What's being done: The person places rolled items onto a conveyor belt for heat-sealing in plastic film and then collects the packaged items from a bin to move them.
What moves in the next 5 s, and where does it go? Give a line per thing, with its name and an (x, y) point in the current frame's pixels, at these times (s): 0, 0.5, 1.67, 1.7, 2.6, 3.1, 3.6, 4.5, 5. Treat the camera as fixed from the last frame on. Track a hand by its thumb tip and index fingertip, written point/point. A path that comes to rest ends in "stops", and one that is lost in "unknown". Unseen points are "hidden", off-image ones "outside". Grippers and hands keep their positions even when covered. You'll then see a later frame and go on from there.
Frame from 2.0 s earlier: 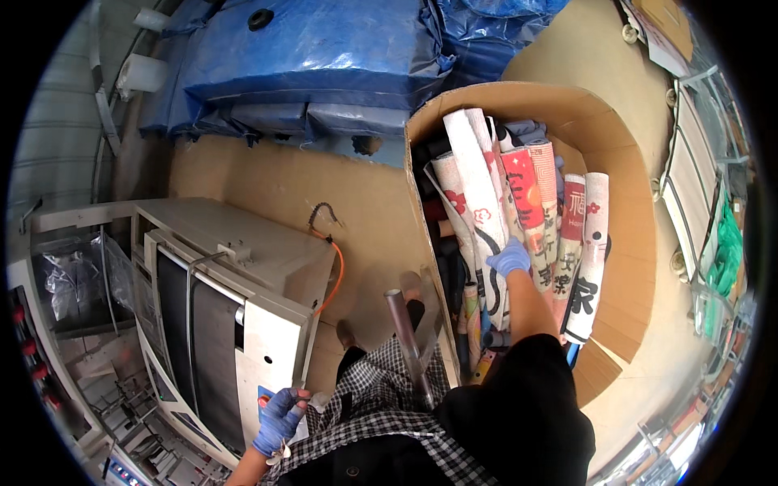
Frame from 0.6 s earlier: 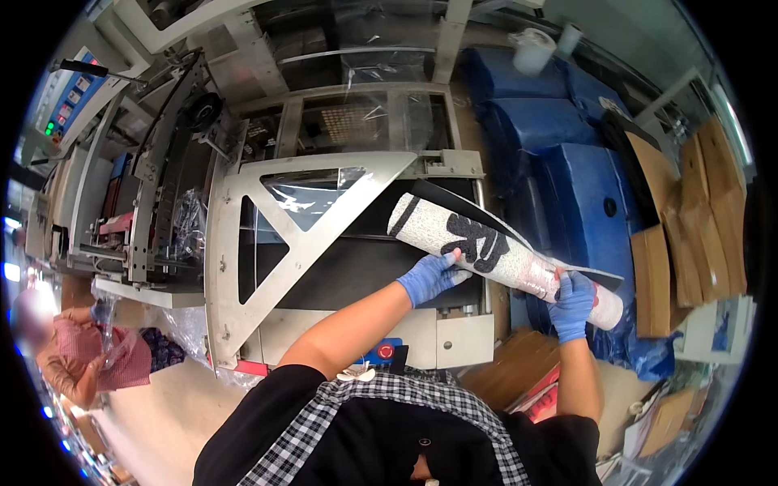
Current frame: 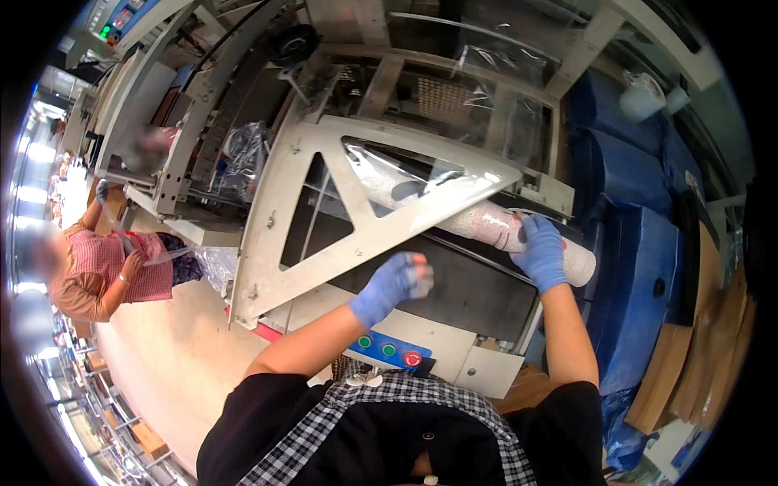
white rolled mat with black character and red flower: (468, 216) (422, 203) (343, 175) (341, 174) (240, 142) hidden hidden hidden hidden
red and cream rolled mat with black lettering: hidden hidden hidden hidden hidden hidden (496, 456) outside (609, 475)
left hand: (416, 271)/(418, 262) (262, 191)/(283, 198) (245, 202)/(252, 205) (246, 202)/(252, 205) (242, 196)/(258, 200) (236, 202)/(237, 199) (463, 435)/(469, 429) (473, 472)/(497, 455) (553, 393)/(595, 379)
right hand: (520, 250)/(525, 217) (543, 266)/(550, 249) (409, 212)/(420, 210) (408, 214)/(419, 209) (384, 306)/(386, 305) (528, 411)/(525, 407) (464, 446)/(466, 457) outside (593, 475)/(616, 451)

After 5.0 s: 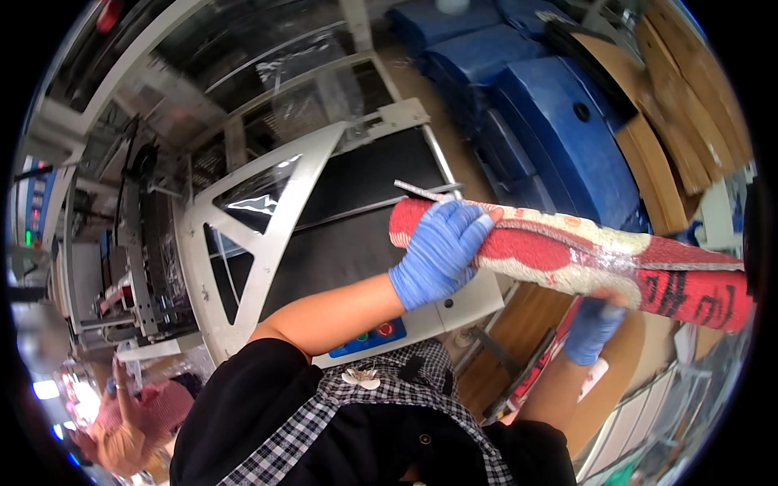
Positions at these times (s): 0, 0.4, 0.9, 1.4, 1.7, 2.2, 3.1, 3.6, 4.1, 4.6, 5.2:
red and cream rolled mat with black lettering: (571, 261) (402, 150) (299, 186) (249, 222) (221, 232) (203, 244) (140, 272) (140, 272) (140, 272) hidden hidden
red and cream rolled mat with striped end: (565, 339) (565, 339) (565, 339) (565, 339) (565, 339) (565, 339) (565, 339) (565, 339) (565, 339) (565, 339) (548, 337)
left hand: (491, 256)/(504, 211) (399, 192)/(401, 168) (301, 261)/(295, 239) (187, 279)/(212, 272) (214, 296)/(215, 294) (196, 291)/(207, 290) (200, 289)/(208, 286) (197, 276)/(211, 274) (203, 281)/(213, 281) (317, 280)/(315, 266) (479, 371)/(482, 364)
right hand: (619, 295)/(629, 259) (555, 160)/(533, 153) (433, 165)/(425, 180) (435, 184)/(437, 163) (400, 188)/(403, 178) (348, 203)/(347, 186) (321, 220)/(326, 213) (344, 250)/(348, 247) (449, 293)/(449, 290) (553, 374)/(555, 373) (541, 352)/(561, 355)

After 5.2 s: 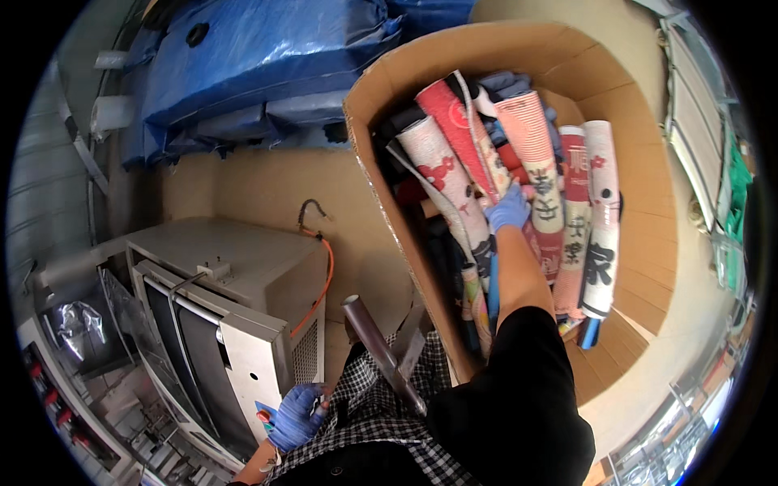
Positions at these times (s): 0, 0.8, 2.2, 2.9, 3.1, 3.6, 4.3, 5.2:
red and cream rolled mat with striped end: (486, 176) (290, 407) (204, 360) (218, 370) (226, 385) (227, 421) (227, 421) hidden
left hand: (326, 404)/(326, 392) (270, 464)/(284, 420) (231, 461)/(235, 459) (260, 441)/(260, 436) (269, 443)/(269, 441) (258, 447)/(260, 440) (251, 452)/(254, 445) (236, 404)/(227, 396)
right hand: (489, 209)/(520, 182) (357, 476)/(344, 401) (180, 307)/(153, 299) (194, 331)/(189, 321) (195, 348)/(193, 338) (186, 402)/(190, 389) (236, 408)/(239, 403) (495, 278)/(512, 265)

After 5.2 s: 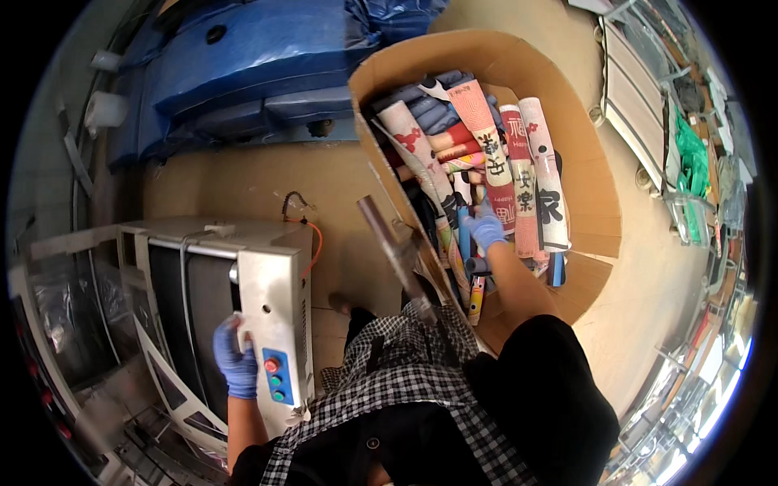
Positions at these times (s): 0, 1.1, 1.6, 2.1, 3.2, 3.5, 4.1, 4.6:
white rolled mat with black character and red flower: (430, 176) (605, 186) (176, 462) (136, 264) (189, 343) (189, 358) (189, 395) (203, 412)
left hand: (244, 340)/(237, 329) (402, 316)/(376, 249) (226, 423)/(217, 373) (187, 329)/(171, 323) (231, 457)/(248, 454) (221, 447)/(224, 436) (248, 448)/(250, 444) (239, 450)/(241, 446)
right hand: (463, 216)/(475, 208) (628, 202)/(632, 172) unknown

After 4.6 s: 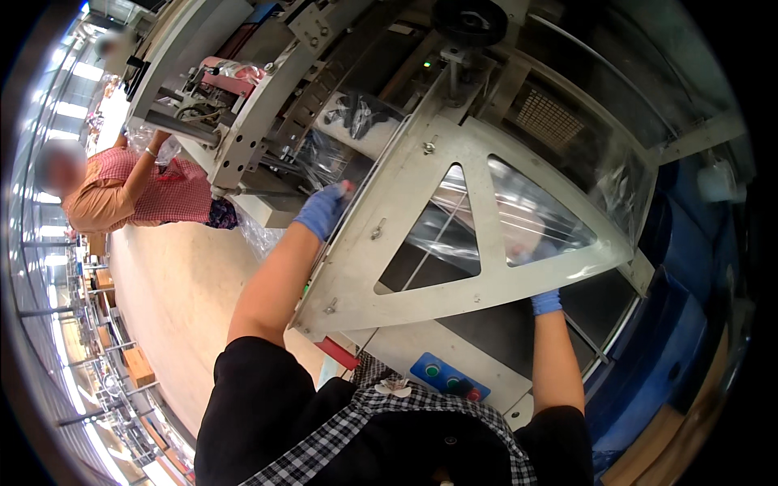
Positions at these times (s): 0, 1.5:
white rolled mat with black character and red flower: (432, 170) (346, 112)
left hand: (343, 183)/(349, 187) (346, 167)/(361, 177)
right hand: (519, 255)/(528, 246) (481, 358)/(478, 354)

